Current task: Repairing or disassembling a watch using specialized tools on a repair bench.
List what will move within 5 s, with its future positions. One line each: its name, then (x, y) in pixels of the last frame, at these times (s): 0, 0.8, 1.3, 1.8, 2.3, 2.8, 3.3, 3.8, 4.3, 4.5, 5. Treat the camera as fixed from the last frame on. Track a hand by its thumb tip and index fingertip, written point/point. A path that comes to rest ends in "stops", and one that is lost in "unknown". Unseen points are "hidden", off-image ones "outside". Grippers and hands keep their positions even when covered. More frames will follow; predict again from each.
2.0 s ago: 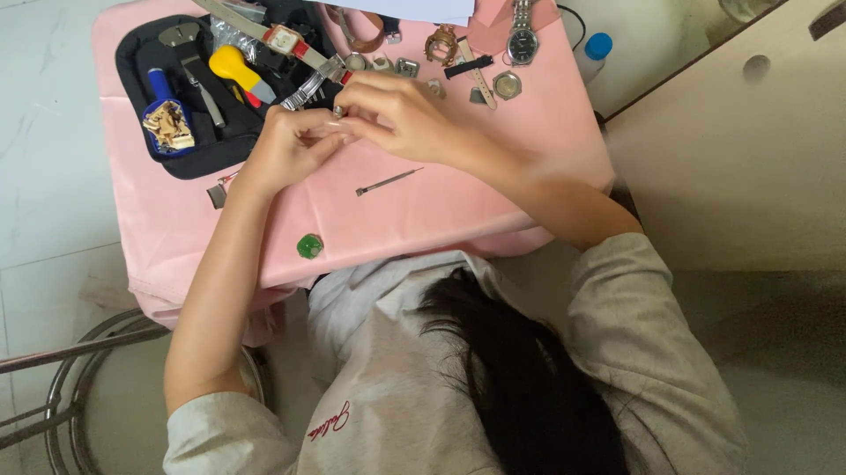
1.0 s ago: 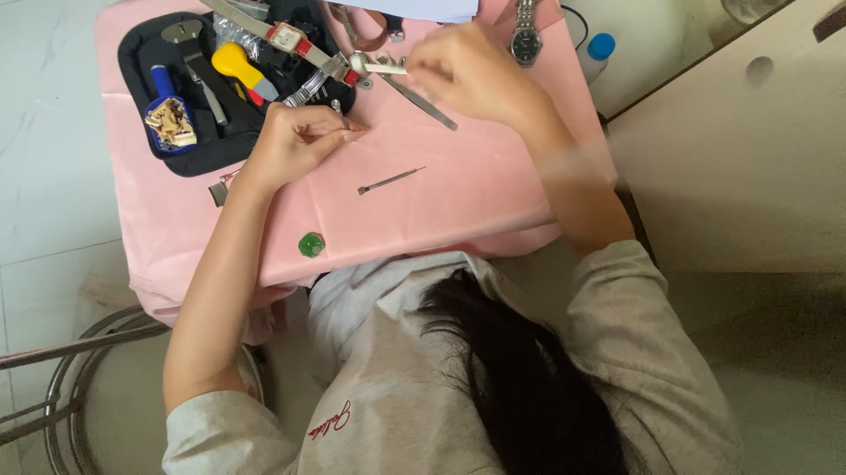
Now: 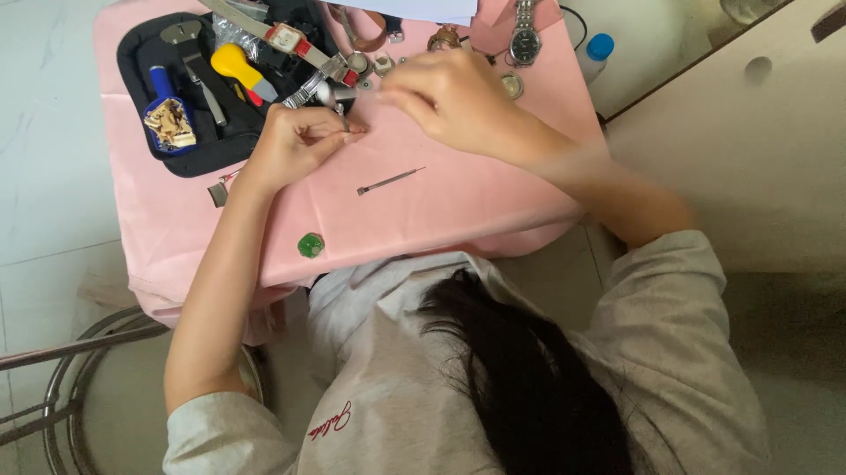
small watchmaker's hammer with white tip: (354, 92) (336, 117) (335, 129) (336, 136) (337, 127) (334, 125) (338, 147) (339, 149) (341, 151) (341, 143) (344, 131)
right hand: (379, 93)/(390, 99) (356, 114)/(350, 111) (355, 120)/(353, 118) (352, 123)/(352, 123) (353, 119)/(354, 116) (354, 119)/(352, 117) (351, 130)/(349, 127) (350, 132)/(351, 127) (349, 132)/(352, 129) (351, 129)/(355, 124) (354, 121)/(356, 118)

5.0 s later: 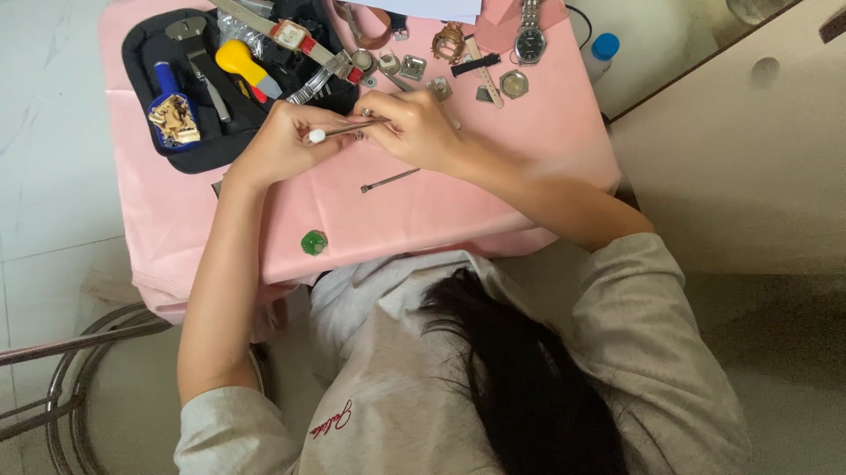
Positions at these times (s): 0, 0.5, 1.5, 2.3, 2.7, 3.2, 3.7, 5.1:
small watchmaker's hammer with white tip: (348, 129) (349, 129) (340, 127) (332, 127) (333, 124) (351, 94) (369, 85) (345, 117)
right hand: (358, 120)/(360, 116) (357, 124)/(360, 119) (356, 115)/(358, 115) (360, 115)/(357, 117) (361, 114)/(358, 115) (351, 124)/(351, 83) (395, 78)/(407, 86) (361, 110)/(359, 108)

